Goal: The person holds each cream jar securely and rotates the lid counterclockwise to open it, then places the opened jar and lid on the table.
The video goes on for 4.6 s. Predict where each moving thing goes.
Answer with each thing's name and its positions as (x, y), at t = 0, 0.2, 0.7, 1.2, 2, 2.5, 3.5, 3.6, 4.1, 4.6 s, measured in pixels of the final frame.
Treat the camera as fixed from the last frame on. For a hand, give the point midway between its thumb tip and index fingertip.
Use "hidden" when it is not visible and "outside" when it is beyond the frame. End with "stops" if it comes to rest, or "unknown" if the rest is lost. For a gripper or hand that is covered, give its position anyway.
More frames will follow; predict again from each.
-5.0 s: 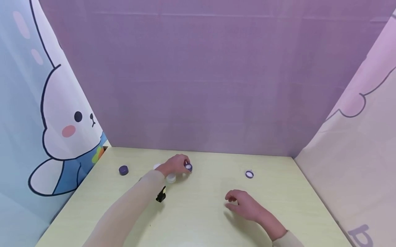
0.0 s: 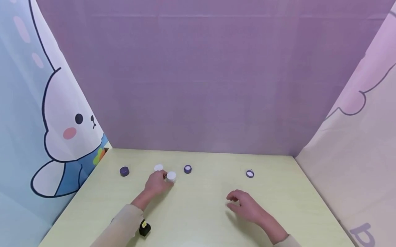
white cream jar: (171, 178) (171, 178) (171, 178) (171, 177) (176, 179) (178, 183) (191, 190) (192, 190) (193, 190) (193, 193)
white jar lid: (171, 176) (171, 176) (172, 175) (172, 175) (178, 177) (181, 182) (195, 189) (196, 189) (198, 190) (198, 193)
left hand: (169, 181) (170, 182) (171, 181) (171, 178) (174, 179) (177, 185) (192, 191) (193, 191) (194, 191) (194, 194)
right hand: (225, 202) (226, 203) (232, 199) (233, 201) (226, 201) (222, 202) (207, 191) (206, 189) (200, 190) (197, 192)

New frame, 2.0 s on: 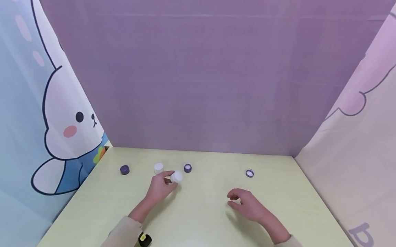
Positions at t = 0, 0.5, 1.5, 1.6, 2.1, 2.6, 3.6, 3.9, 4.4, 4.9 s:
white cream jar: (176, 178) (178, 182) (191, 189) (192, 189) (193, 189) (193, 192) (191, 192) stops
white jar lid: (178, 176) (180, 181) (195, 188) (196, 188) (197, 189) (197, 192) stops
left hand: (174, 178) (177, 184) (192, 190) (192, 189) (194, 190) (194, 193) (193, 194) (193, 195) (194, 197) (193, 198)
right hand: (226, 200) (222, 201) (207, 190) (206, 188) (200, 189) (197, 191) (195, 193) (195, 193) stops

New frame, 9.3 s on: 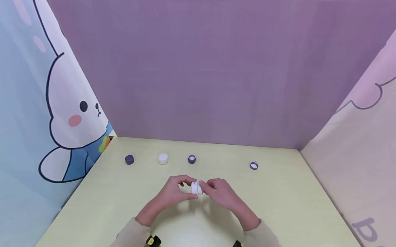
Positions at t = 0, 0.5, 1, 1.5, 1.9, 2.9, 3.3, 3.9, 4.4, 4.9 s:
white jar lid: (200, 187) (199, 188) (199, 189) (200, 191) (200, 191) (219, 187) (228, 184) (238, 182) (249, 180) (256, 178)
left hand: (196, 190) (196, 191) (196, 192) (197, 193) (196, 193) (195, 193) (194, 194) (192, 195) stops
right hand: (201, 188) (199, 190) (203, 187) (199, 191) (199, 192) (215, 187) (226, 183) (237, 183) (246, 182) (254, 180)

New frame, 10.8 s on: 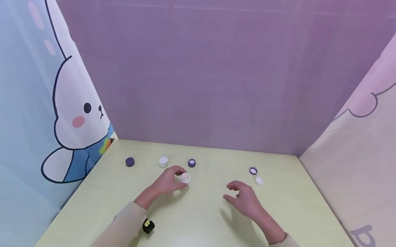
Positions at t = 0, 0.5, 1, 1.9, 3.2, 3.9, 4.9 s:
white cream jar: (185, 178) (186, 172) stops
left hand: (185, 180) (186, 174) (187, 172) (185, 171) (182, 170) (163, 171) (157, 166)
right hand: (224, 192) (221, 186) (216, 180) (221, 182) (218, 189) (219, 194) (219, 200)

